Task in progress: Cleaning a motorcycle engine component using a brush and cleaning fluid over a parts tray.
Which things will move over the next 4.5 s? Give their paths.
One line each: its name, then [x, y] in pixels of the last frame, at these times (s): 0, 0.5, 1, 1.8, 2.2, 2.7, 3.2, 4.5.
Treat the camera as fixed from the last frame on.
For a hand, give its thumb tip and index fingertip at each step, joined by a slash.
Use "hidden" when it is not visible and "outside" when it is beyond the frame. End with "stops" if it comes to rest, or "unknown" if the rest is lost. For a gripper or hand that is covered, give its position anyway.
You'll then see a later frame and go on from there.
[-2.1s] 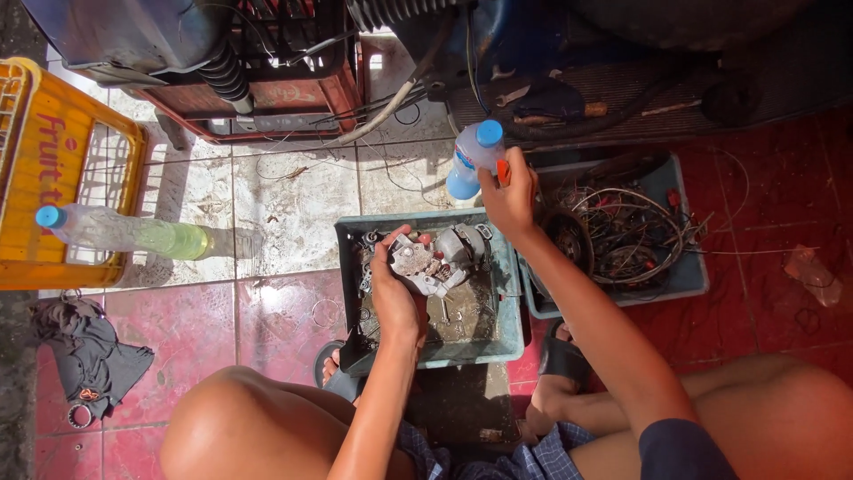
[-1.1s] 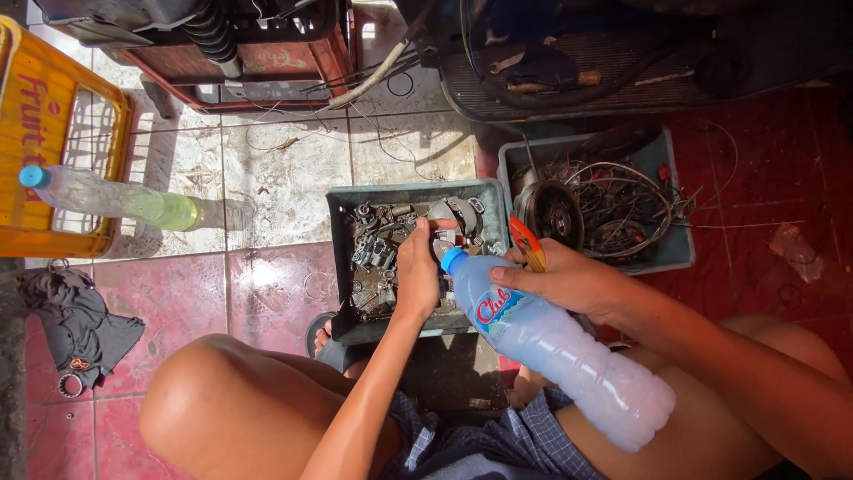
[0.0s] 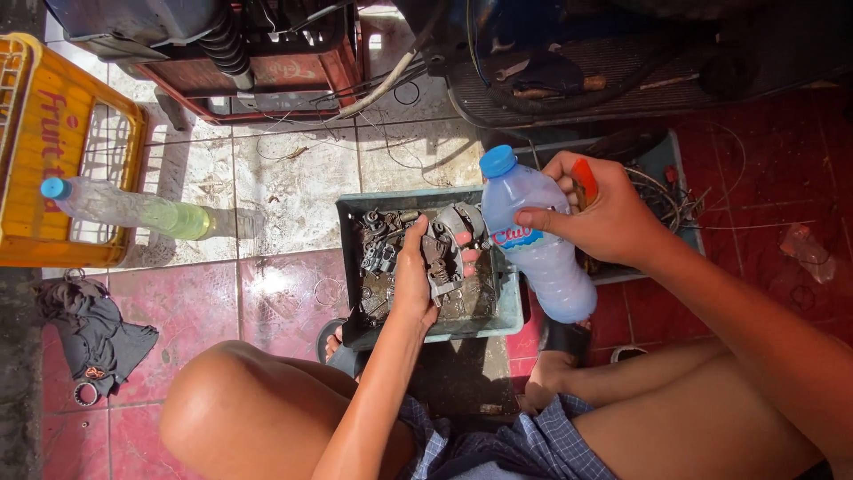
Club plastic bottle with blue cap: [537, 240] [457, 139] [471, 160] stops
orange-handled brush: [584, 183] [479, 141] [495, 155] [536, 270] [565, 254] [553, 279] [543, 298] [525, 318]
gray metal engine component: [441, 256] [428, 256] [428, 254] [458, 278] [464, 276] [461, 284] [463, 289] [461, 276]
left hand: [431, 216]/[459, 227] [407, 214]/[417, 231] [403, 222]/[430, 220] [438, 241]/[454, 237] [446, 239]/[461, 239] [446, 247]/[462, 257] [451, 260]/[466, 267] [440, 252]/[456, 259]
right hand: [523, 214]/[541, 197] [466, 157]/[477, 147] [464, 172]/[491, 159] [508, 258]/[494, 269] [539, 240]/[530, 245] [524, 265]/[516, 268] [520, 286]/[515, 298] [493, 320]/[488, 309]

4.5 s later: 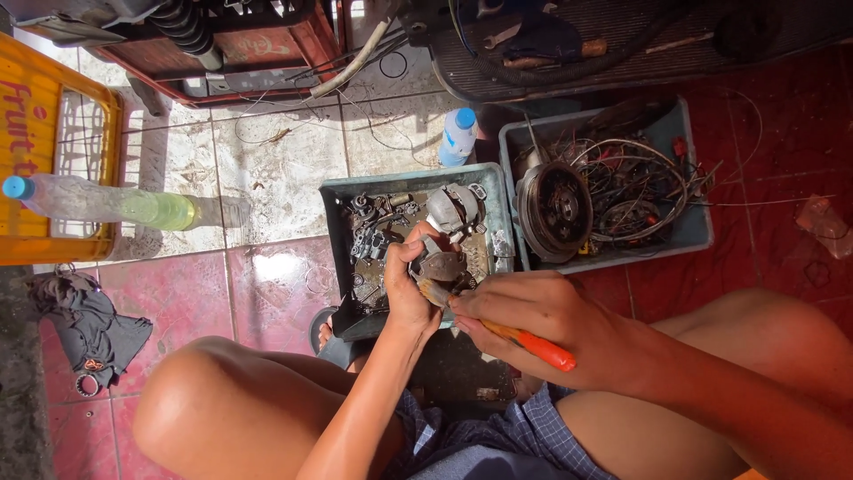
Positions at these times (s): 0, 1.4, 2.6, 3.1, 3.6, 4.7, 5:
orange-handled brush: [497, 327] [513, 306] [517, 302] [518, 306] [498, 311] [500, 328] [504, 320]
gray metal engine component: [441, 271] [440, 268] [438, 268] [437, 268] [428, 258] [437, 259] [443, 259]
left hand: [417, 246]/[435, 252] [415, 238]/[431, 245] [413, 240]/[430, 246] [414, 241]/[430, 245] [394, 245]/[401, 253] [400, 244]/[406, 251] [408, 243]/[412, 250]
right hand: [462, 330]/[457, 317] [475, 294]/[476, 284] [482, 297]/[475, 279] [482, 306]/[472, 293] [462, 313]/[465, 317] [479, 320]/[500, 331] [470, 312]/[481, 322]

